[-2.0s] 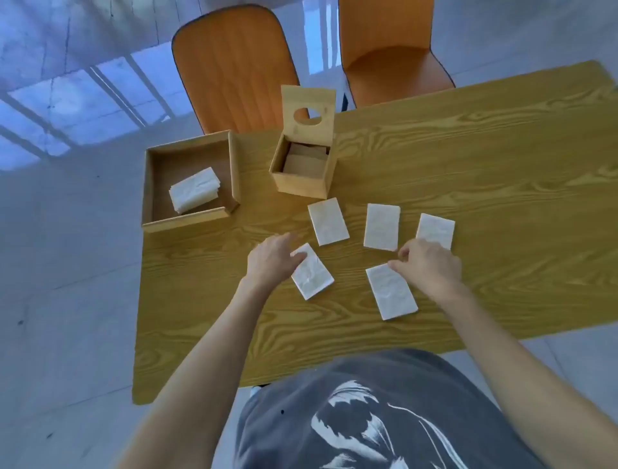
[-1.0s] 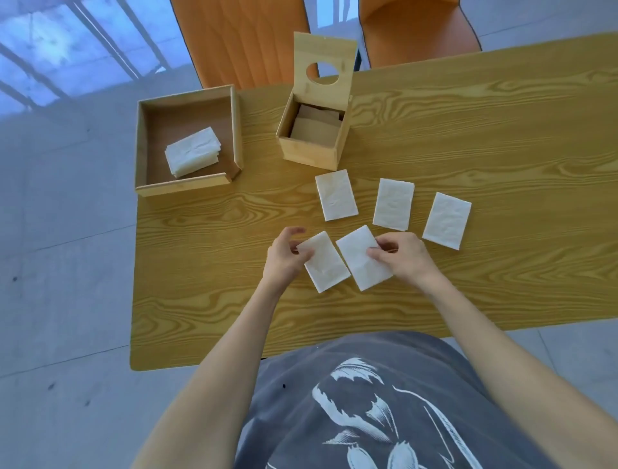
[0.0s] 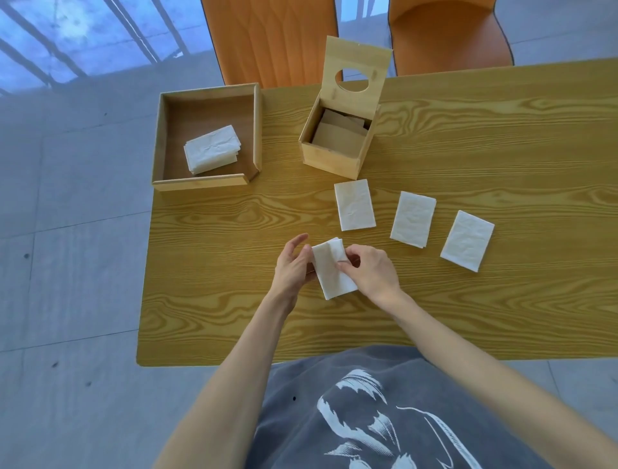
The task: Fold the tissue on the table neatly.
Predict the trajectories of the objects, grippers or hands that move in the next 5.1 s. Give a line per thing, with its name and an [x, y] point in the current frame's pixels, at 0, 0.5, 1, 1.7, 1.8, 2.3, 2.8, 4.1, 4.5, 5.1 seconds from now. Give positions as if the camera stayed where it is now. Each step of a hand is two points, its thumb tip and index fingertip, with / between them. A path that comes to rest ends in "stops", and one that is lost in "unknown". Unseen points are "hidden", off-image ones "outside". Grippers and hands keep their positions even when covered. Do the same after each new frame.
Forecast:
folded white tissue: [336, 268] [330, 262] [315, 252] [321, 257] [322, 266] hidden hidden hidden hidden hidden
folded white tissue: [354, 205] [354, 205] [350, 205] [344, 231] [336, 240] [326, 253] [336, 250] [349, 248] hidden hidden
folded white tissue: [413, 219] [413, 219] [413, 219] [413, 219] [413, 219] [413, 219] [413, 219] [397, 223] [353, 244] [348, 248]
left hand: [310, 244]/[308, 236] [317, 253]/[314, 246] [300, 244]/[295, 239] [305, 244]/[308, 238] [306, 243]/[310, 238] [307, 244]/[314, 238] [327, 243]/[322, 233] [335, 237]/[335, 231] [337, 236]/[339, 232] [344, 244]/[338, 234]
right hand: [338, 261]/[342, 260] [343, 237]/[353, 225] [355, 203]/[377, 199] [352, 228]/[355, 224] [344, 240]/[346, 235] [333, 249]/[339, 247] [378, 223]/[383, 227] [400, 218]/[410, 211] [356, 242]/[362, 236] [354, 240]/[367, 236]

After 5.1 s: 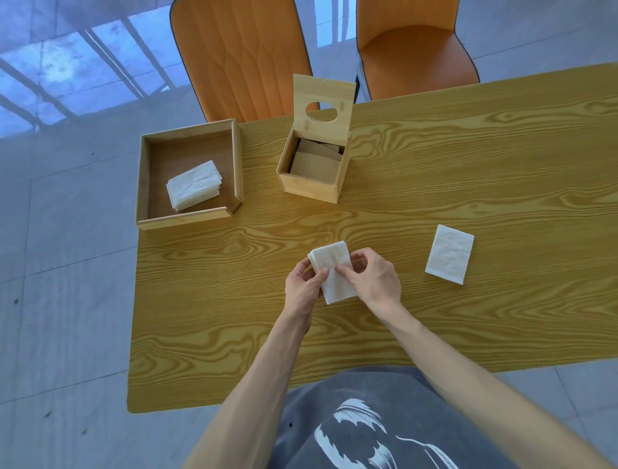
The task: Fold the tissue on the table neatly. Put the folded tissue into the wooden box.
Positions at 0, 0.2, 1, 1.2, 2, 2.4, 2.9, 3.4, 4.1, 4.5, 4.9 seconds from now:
folded white tissue: [333, 272] [342, 272] [357, 275] [355, 275] hidden hidden hidden hidden hidden hidden hidden
folded white tissue: [450, 254] [450, 254] [442, 255] [439, 256] [353, 278] [343, 276] [316, 255] [314, 257] [307, 141] [312, 154] [313, 159]
left hand: [329, 268]/[322, 259] [333, 267]/[326, 257] [347, 268]/[343, 257] [345, 267]/[339, 257] [335, 264]/[340, 260] [335, 265]/[330, 254] [305, 262]/[301, 244] [300, 263]/[303, 252] [286, 123]/[284, 123] [295, 138]/[293, 135] [292, 139]/[290, 141]
right hand: [337, 263]/[351, 258] [376, 251]/[387, 248] [433, 251]/[461, 253] [431, 253]/[456, 249] [350, 269]/[356, 266] [340, 268]/[353, 258] [333, 263]/[336, 253] [331, 260]/[330, 253] [328, 134]/[336, 130] [332, 145]/[338, 146] [333, 144]/[338, 148]

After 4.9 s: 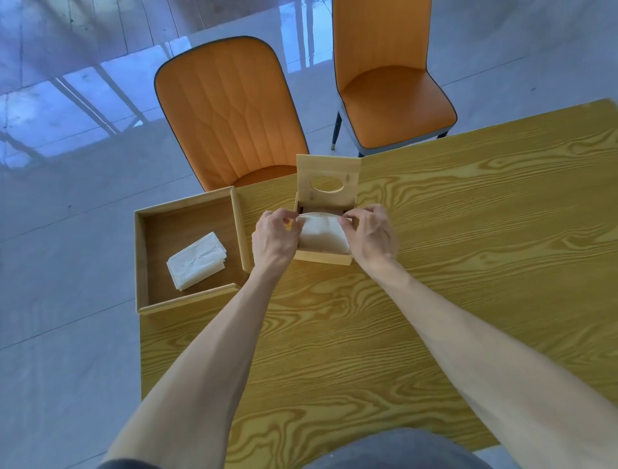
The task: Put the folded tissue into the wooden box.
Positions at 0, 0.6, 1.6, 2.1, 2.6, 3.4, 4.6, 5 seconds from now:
stack of white tissues: [197, 260] [197, 260] [197, 260] [197, 260] [200, 261] [200, 268] [235, 249] [320, 230]
left hand: [301, 215]/[297, 214] [302, 221]/[291, 213] [241, 250]/[240, 251] [168, 273]/[157, 267] [168, 261]/[151, 263] [184, 277]/[181, 268] [218, 254]/[206, 241] [296, 224]/[292, 220]
right hand: [343, 217]/[347, 217] [346, 216]/[346, 211] [300, 215]/[306, 216] [217, 246]/[224, 236] [209, 248]/[218, 245] [208, 263]/[212, 234] [249, 247]/[252, 233] [340, 217]/[344, 222]

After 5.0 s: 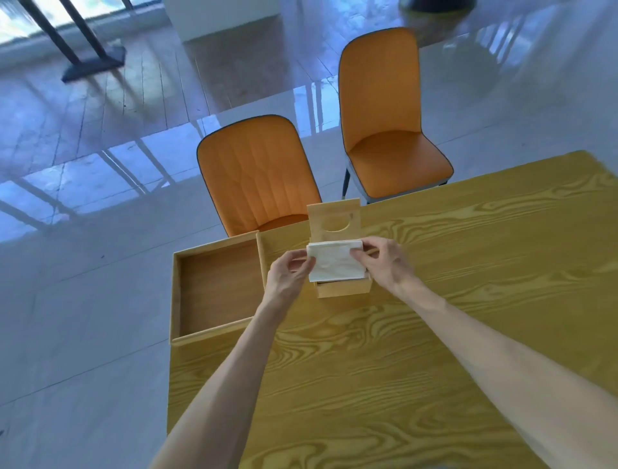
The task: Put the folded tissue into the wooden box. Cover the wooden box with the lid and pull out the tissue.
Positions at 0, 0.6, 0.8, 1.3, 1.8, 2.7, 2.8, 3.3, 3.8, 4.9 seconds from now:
wooden box lid with oval hole: [335, 221] [335, 221] [335, 221] [335, 221] [335, 221] [333, 222] [333, 223] [337, 234] [340, 254] [337, 260]
left hand: [315, 256]/[312, 253] [322, 256]/[317, 257] [323, 260]/[317, 259] [322, 264]/[309, 254] [324, 263]/[307, 252] [307, 204]/[305, 229] [307, 206]/[306, 231] [314, 229]/[306, 241] [327, 275]/[310, 262] [331, 273]/[310, 258]
right hand: [352, 250]/[356, 255] [356, 245]/[362, 244] [359, 246]/[364, 245] [358, 247]/[363, 242] [357, 249]/[367, 236] [354, 192]/[357, 221] [354, 195]/[356, 221] [361, 217]/[362, 230] [366, 263]/[368, 249] [330, 256]/[330, 245]

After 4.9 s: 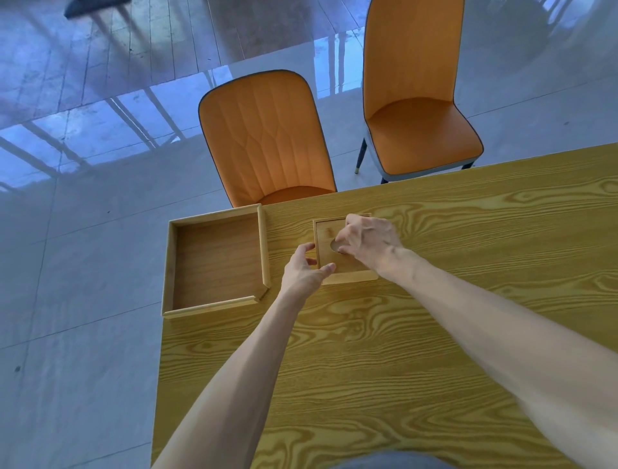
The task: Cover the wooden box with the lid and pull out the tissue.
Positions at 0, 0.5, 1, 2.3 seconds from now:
right hand: [336, 243]/[337, 229] [340, 235]/[346, 238] [352, 243]/[353, 241] [364, 228]/[360, 225]

